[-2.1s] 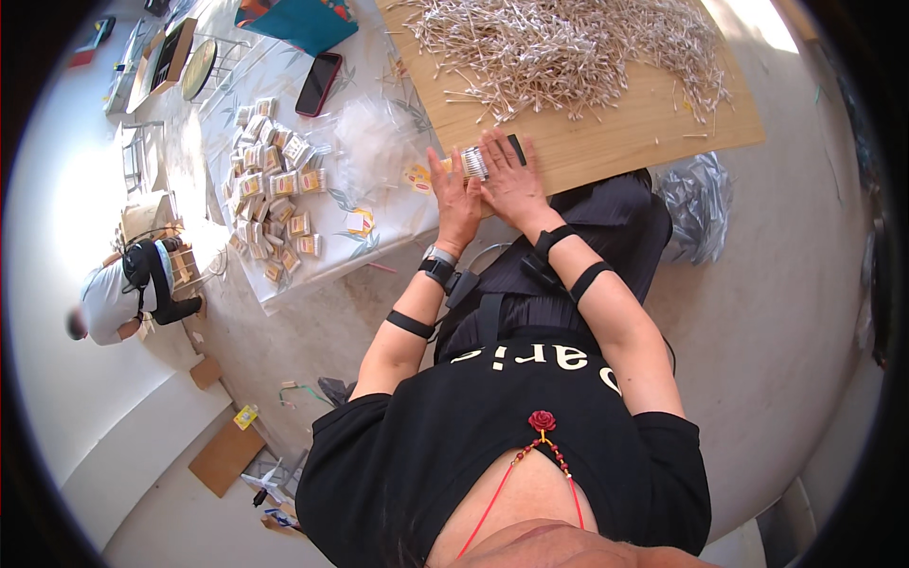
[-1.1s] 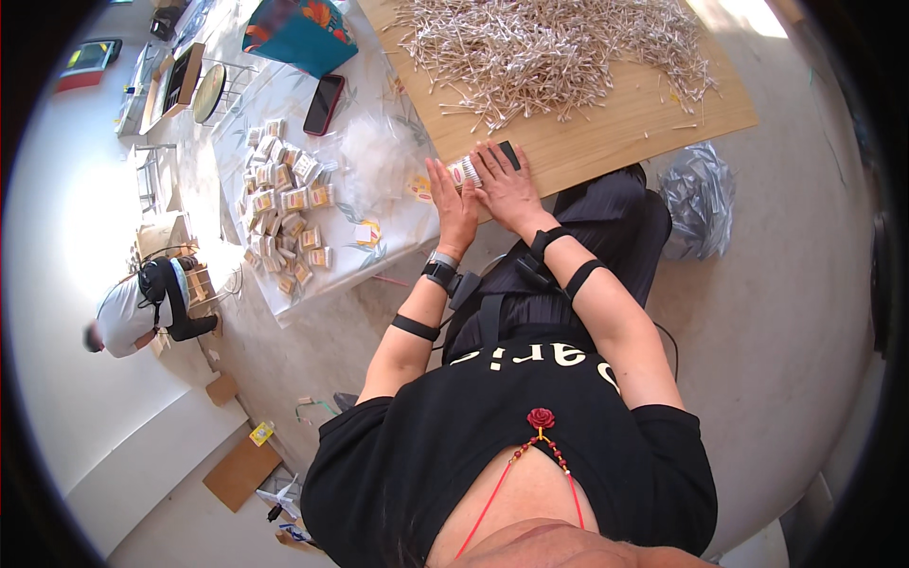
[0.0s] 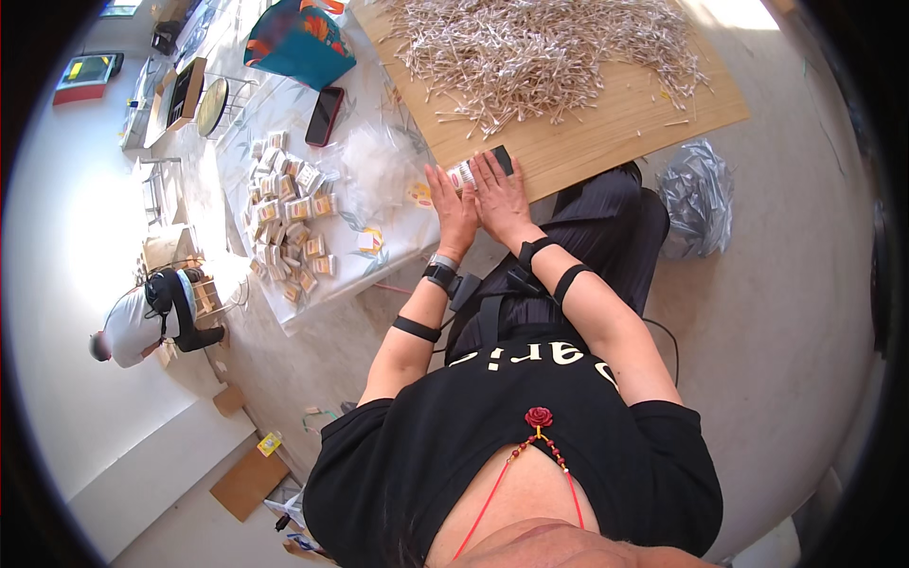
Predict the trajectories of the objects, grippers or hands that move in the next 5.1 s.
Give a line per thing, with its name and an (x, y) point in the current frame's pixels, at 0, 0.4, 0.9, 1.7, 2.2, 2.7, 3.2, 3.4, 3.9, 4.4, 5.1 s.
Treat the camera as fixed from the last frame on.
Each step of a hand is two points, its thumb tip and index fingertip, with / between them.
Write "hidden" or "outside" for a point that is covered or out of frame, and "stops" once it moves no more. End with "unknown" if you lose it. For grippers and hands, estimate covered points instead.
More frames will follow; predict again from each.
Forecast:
flat black card: (497, 162) (491, 171) (540, 158) stops
bundle of aligned cotton swabs: (460, 175) (439, 187) (454, 181) stops
a few loose cotton swabs: hidden hidden hidden (525, 150) (524, 153) (537, 157) (525, 150) (527, 148) (534, 166) stops
left hand: (469, 186)/(437, 166) (479, 187)/(451, 161) (498, 133)/(486, 122) (515, 160)/(511, 157) (514, 163)/(506, 161) (525, 166)/(519, 163) (521, 158)/(515, 157) (521, 156)/(513, 156) (527, 170)/(524, 169) (521, 185)/(523, 176) (517, 166)/(515, 158)
right hand: (471, 195)/(473, 161) (494, 184)/(493, 152) (540, 160)/(538, 138) (558, 159)/(561, 139) (554, 163)/(557, 146) (556, 162)/(557, 146) (551, 162)/(549, 148) (551, 161)/(553, 146) (544, 165)/(546, 155) (545, 164)/(548, 160) (550, 168)/(553, 158)

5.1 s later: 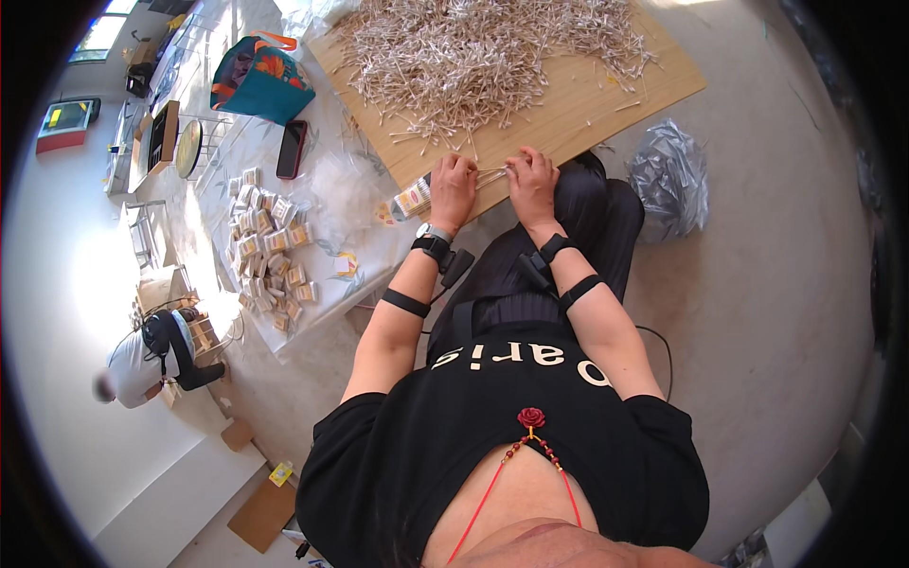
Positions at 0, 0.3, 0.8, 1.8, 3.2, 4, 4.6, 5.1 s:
left hand: (475, 173)/(472, 167) (469, 175)/(465, 172) (471, 139)/(461, 138) (476, 169)/(471, 169) (461, 153)/(453, 149) (445, 146)/(441, 148) (445, 130)/(446, 125) (436, 122)/(435, 114)

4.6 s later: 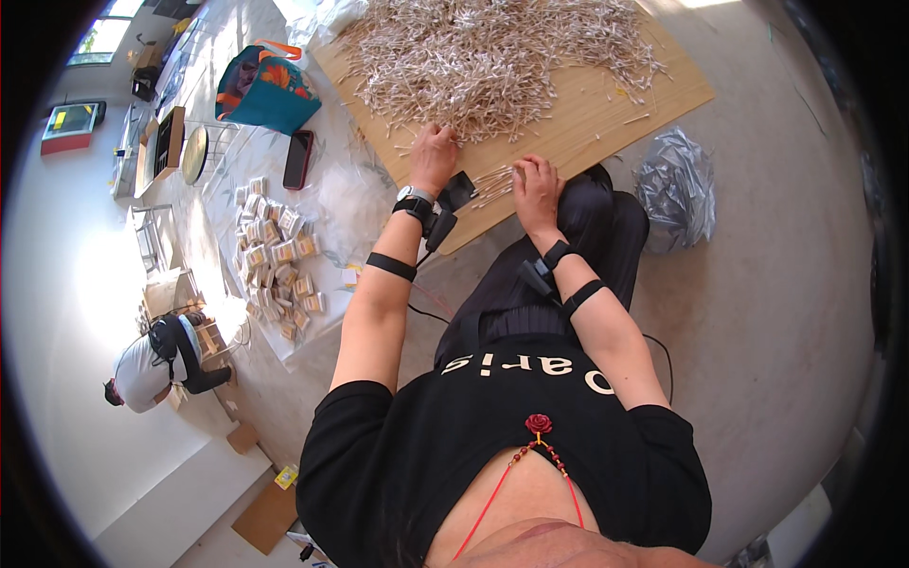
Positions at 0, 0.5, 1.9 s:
left hand: (452, 142)/(453, 137) (442, 134)/(442, 126) (483, 157)/(481, 151)

